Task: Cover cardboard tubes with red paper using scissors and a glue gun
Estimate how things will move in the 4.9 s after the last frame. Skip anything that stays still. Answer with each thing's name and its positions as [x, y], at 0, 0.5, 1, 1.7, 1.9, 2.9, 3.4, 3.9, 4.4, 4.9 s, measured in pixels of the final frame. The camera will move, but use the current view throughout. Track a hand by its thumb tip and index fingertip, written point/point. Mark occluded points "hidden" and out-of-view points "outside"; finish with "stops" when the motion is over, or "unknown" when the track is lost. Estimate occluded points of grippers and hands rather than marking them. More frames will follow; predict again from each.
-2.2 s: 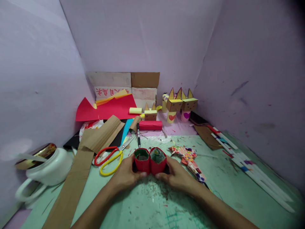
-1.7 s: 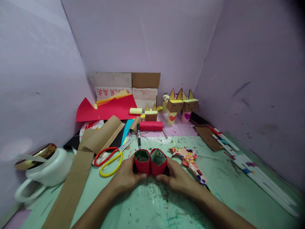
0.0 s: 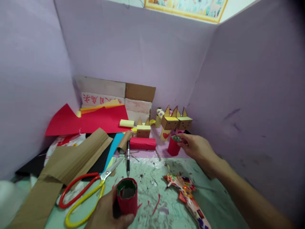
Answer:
short red paper-covered tube: [127, 197] [127, 195] [128, 194] [131, 195] [131, 194] [131, 195] [133, 199] [132, 202] [132, 202] [129, 207]
yellow paper-covered tube: [127, 123] [123, 123] [130, 125] [149, 193] [149, 194] [149, 194] [149, 196] [150, 199] [151, 198] [149, 201]
right hand: [178, 142]/[173, 136] [120, 124]/[121, 121] [125, 129]/[124, 121] [146, 220]/[142, 191] [146, 221]/[141, 192] [147, 222]/[142, 193] [152, 211]/[139, 195] [151, 222]/[139, 197] outside/[142, 194] outside/[142, 206]

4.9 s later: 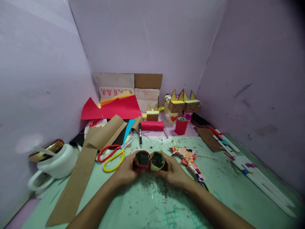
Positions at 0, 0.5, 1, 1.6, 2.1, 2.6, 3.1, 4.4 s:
wide red paper-covered tube: [181, 125] [181, 125] [181, 125] [181, 125] [181, 125] [181, 125] [181, 124] [170, 166]
right hand: [153, 174]/[151, 161] [154, 173]/[151, 161] [153, 173]/[151, 157] [153, 171]/[153, 149] [154, 167]/[155, 162] [172, 147]/[176, 130] [178, 118]/[179, 116] [165, 179]/[162, 159]

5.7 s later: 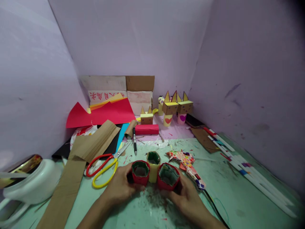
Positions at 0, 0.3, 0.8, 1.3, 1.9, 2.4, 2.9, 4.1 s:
short red paper-covered tube: [141, 172] [142, 177] [141, 178] [142, 178] [140, 175] [140, 172] [139, 173] [119, 156]
wide red paper-covered tube: [168, 177] [168, 180] [161, 179] [162, 179] [157, 174] [155, 170] [155, 171] [170, 131]
left hand: [143, 187]/[144, 178] [146, 191]/[147, 177] [147, 196]/[150, 176] [146, 194]/[150, 179] [145, 182]/[144, 162] [145, 175]/[144, 159] [145, 176]/[145, 160] [124, 155]/[121, 157]
right hand: [160, 191]/[158, 170] [162, 195]/[159, 175] [159, 194]/[155, 175] [158, 193]/[155, 178] [153, 182]/[149, 171] [154, 172]/[143, 162] [154, 173]/[143, 160] [170, 134]/[169, 129]

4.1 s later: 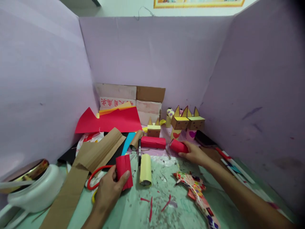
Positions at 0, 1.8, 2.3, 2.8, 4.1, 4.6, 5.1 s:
short red paper-covered tube: [124, 172] [131, 167] stops
wide red paper-covered tube: [179, 147] [244, 148] outside [272, 172] [163, 198] [161, 196] [160, 194]
long squarish red tube: [153, 142] [153, 142] [153, 142] [159, 142] [143, 187] [143, 182] [142, 182]
black pen: [140, 153] [142, 140] [245, 190] outside stops
left hand: [128, 171]/[124, 170] [152, 135]/[146, 141] outside [159, 143]/[159, 138] [153, 212]/[147, 187] stops
right hand: [178, 151]/[177, 144] [238, 153]/[242, 140] outside [261, 182]/[270, 165] [157, 219]/[158, 186] [156, 217]/[154, 186] [157, 215]/[153, 187]

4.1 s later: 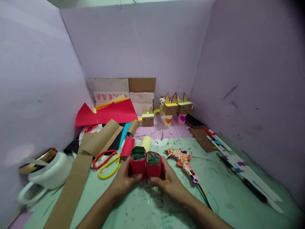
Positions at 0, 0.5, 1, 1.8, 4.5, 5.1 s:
short red paper-covered tube: [127, 148] [127, 148] [127, 148] [127, 148] hidden [128, 155]
wide red paper-covered tube: [153, 165] [153, 166] [153, 165] [171, 149] [220, 134] [184, 145]
long squarish red tube: [138, 162] [139, 160] [138, 159] [145, 163] [133, 137] [146, 130]
left hand: [146, 174]/[142, 160] [148, 175]/[144, 160] [148, 177]/[144, 161] [149, 179]/[147, 164] [138, 151]/[135, 140] [139, 133]/[132, 129]
right hand: [149, 179]/[150, 158] [150, 180]/[147, 159] [151, 180]/[147, 161] [162, 159]/[160, 148] [191, 151]/[172, 143] [176, 151]/[174, 142]

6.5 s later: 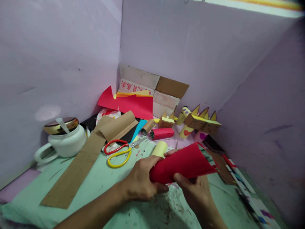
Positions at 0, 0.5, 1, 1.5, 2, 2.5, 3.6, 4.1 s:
short red paper-covered tube: [158, 173] hidden hidden hidden [155, 163] [146, 156] [143, 158] [143, 158]
wide red paper-covered tube: [188, 163] [186, 198] [185, 202] [186, 207] [206, 146] [181, 140] [181, 144] [181, 144]
left hand: [167, 192]/[167, 169] [172, 185]/[172, 171] [172, 183]/[169, 170] [172, 186]/[173, 173] [162, 171]/[161, 157] [154, 150]/[150, 149] [122, 118]/[118, 116] unknown
right hand: [172, 172]/[169, 154] [162, 199]/[173, 170] [163, 197]/[176, 171] [160, 208]/[173, 175] [188, 150]/[186, 141] [182, 141]/[183, 137] unknown

